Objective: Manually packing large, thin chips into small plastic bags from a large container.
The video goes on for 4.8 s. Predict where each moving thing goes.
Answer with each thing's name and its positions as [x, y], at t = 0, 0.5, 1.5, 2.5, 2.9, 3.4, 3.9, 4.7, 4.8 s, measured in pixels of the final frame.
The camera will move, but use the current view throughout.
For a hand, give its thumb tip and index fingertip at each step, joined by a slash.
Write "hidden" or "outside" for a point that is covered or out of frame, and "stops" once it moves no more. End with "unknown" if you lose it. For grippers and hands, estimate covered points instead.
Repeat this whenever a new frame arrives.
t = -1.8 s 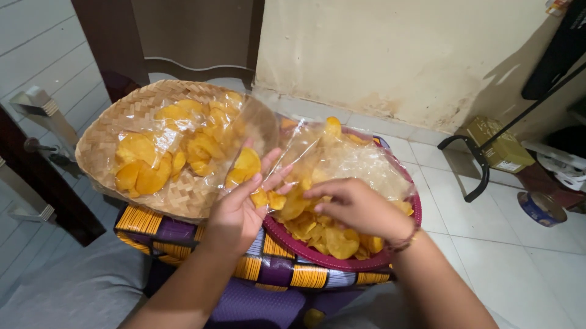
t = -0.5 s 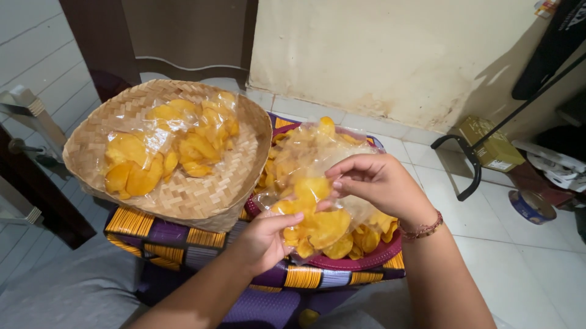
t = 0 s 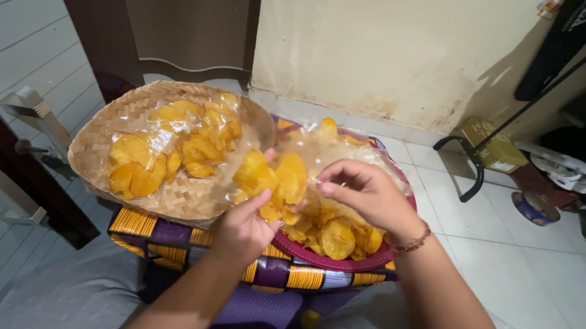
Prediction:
clear plastic chip bag: [269, 181] [296, 194] [317, 221] [289, 185] [230, 139] [189, 154] [197, 151] stops
left hand: [267, 190]/[270, 152] [269, 196]/[277, 159] [259, 188]/[277, 190] [275, 198]/[271, 164] [196, 187]/[193, 163] [195, 227]/[189, 240] [212, 215]/[218, 195] [318, 247]/[329, 218] [316, 241]/[323, 208]
right hand: [324, 186]/[321, 178] [337, 176]/[328, 167] [352, 192]/[336, 187] [310, 190]/[309, 165] [254, 135]/[252, 128] [210, 142]/[201, 138] [251, 146]/[250, 107] [339, 206]/[340, 184] [343, 197]/[344, 188]

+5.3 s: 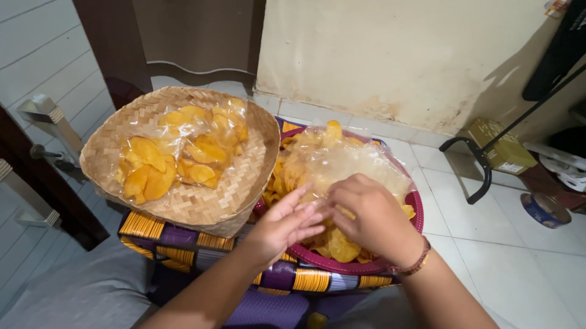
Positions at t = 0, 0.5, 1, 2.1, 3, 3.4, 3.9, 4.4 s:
clear plastic chip bag: [343, 174] [327, 170] [328, 201] [335, 199] [272, 165] [258, 151] [307, 183] [314, 201]
large round yellow chip: hidden hidden hidden hidden hidden [300, 192] [368, 151] [318, 198]
left hand: [311, 208]/[313, 187] [290, 200]/[292, 168] [290, 195]/[299, 182] [307, 220]/[311, 191] [277, 191]/[264, 169] [262, 181]/[246, 156] [296, 207]/[289, 184] [305, 211]/[312, 193]
right hand: [332, 211]/[331, 205] [354, 184]/[360, 153] [363, 203]/[359, 165] [366, 173]/[364, 180] [305, 210]/[304, 206] [309, 195]/[306, 179] [379, 152]/[379, 137] [346, 174]/[338, 166]

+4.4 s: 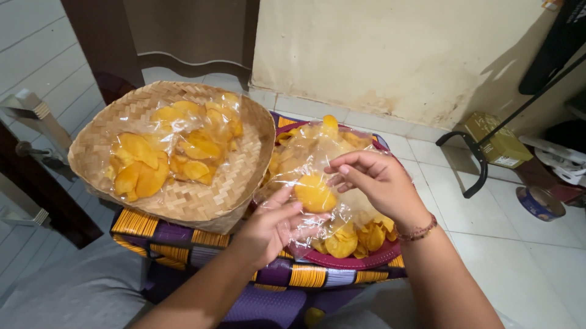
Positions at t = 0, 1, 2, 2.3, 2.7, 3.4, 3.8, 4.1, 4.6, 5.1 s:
clear plastic chip bag: [309, 196] [261, 163] [259, 159] [257, 159] [277, 178] [309, 197] [306, 197] [303, 188] stops
large round yellow chip: [314, 193] [265, 183] [262, 181] [260, 181] [283, 196] [307, 224] [303, 222] [300, 219] stops
small bunch of yellow chips: hidden hidden [294, 202] [296, 198] [360, 142] [350, 165] [340, 165] [343, 149] [363, 135] [339, 146]
left hand: [301, 207]/[307, 188] [243, 176]/[245, 153] [242, 174]/[242, 152] [242, 174]/[242, 151] [266, 190]/[271, 159] [299, 219]/[310, 183] [297, 214]/[303, 177] [294, 209]/[295, 173] [290, 206]/[293, 172] [291, 205]/[292, 168]
right hand: [342, 169]/[334, 161] [286, 213]/[285, 212] [290, 206]/[287, 195] [299, 199]/[292, 189] [368, 140]/[372, 131] [356, 162]/[353, 152] [348, 162]/[344, 151] [353, 147]/[349, 128] [375, 138]/[372, 124] [349, 149]/[348, 137]

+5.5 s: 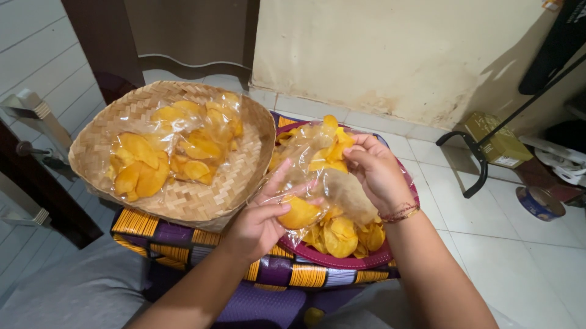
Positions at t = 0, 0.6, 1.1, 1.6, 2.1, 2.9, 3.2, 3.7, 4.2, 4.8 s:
clear plastic chip bag: [302, 185] [301, 185] [302, 190] [293, 190] [290, 181] [305, 208] [312, 213] [322, 224] [329, 204] [215, 142]
small bunch of yellow chips: [332, 153] [318, 163] [313, 178] [283, 182] hidden hidden hidden hidden hidden hidden
left hand: [289, 207]/[290, 162] [291, 208]/[299, 169] [283, 206]/[286, 167] [275, 191]/[284, 167] [282, 193]/[289, 172] [288, 200]/[295, 169] [283, 199]/[301, 177] [280, 205]/[304, 202] [292, 219]/[302, 195] [202, 171]/[187, 147]
right hand: [346, 152]/[347, 141] [333, 157]/[335, 151] [331, 170]/[328, 160] [321, 163]/[311, 156] [321, 190]/[320, 188] [330, 189]/[317, 181] [335, 184]/[318, 178] [355, 182]/[343, 190] [350, 191]/[338, 174] [234, 139]/[226, 124]

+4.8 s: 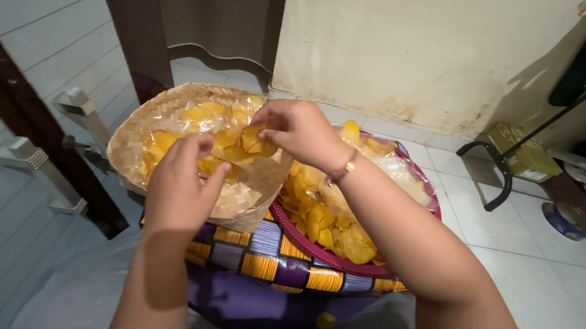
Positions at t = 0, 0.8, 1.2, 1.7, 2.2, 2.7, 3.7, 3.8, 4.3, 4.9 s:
clear plastic chip bag: [243, 143] [265, 132] [280, 131] stops
clear plastic chip bag: hidden hidden hidden hidden [370, 174] [364, 180] [374, 184] [378, 181] [364, 187] [358, 191]
left hand: [229, 171]/[217, 147] [231, 226]/[231, 225] [282, 232]/[294, 214] [327, 248]/[338, 232] [326, 241]/[335, 218] [346, 251]/[356, 213] [344, 239]/[345, 202] [346, 240]/[353, 206] [344, 234]/[328, 182] [329, 228]/[322, 180]
right hand: [260, 141]/[253, 127] [270, 103]/[270, 87] [363, 170]/[366, 140] [356, 213]/[358, 209] [358, 204]/[356, 201] [388, 178]/[384, 186] [403, 169]/[403, 179] [407, 166]/[404, 176] [341, 213]/[332, 203] [379, 183]/[378, 178]

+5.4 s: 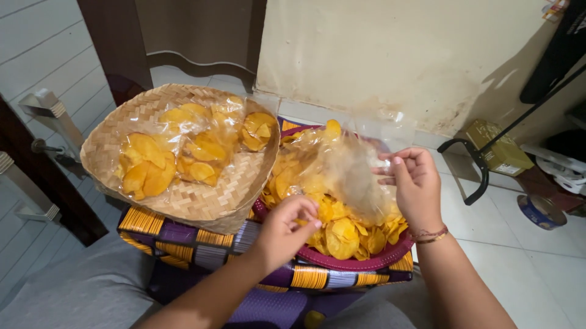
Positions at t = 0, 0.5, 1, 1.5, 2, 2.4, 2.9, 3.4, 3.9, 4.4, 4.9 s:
clear plastic chip bag: [371, 160] [395, 142] [355, 170] [325, 194] [321, 219] [317, 234] [325, 236] [332, 240] [334, 243] [338, 188] [325, 219]
left hand: [318, 224]/[315, 213] [320, 238]/[310, 193] [313, 214]/[306, 177] [305, 209]/[299, 183] [308, 216]/[305, 187] [318, 228]/[321, 189] [312, 217]/[326, 201] [317, 219]/[321, 226] [305, 201]/[307, 218] [324, 238]/[314, 183] [311, 212]/[329, 189]
right hand: [400, 160]/[400, 156] [411, 156]/[411, 150] [386, 168]/[382, 165] [346, 198]/[342, 196] [341, 204]/[351, 188] [319, 221]/[318, 204] [327, 212]/[336, 185] [341, 205]/[341, 208] [341, 209]/[333, 188] [350, 189]/[363, 205] [368, 211]/[326, 196]

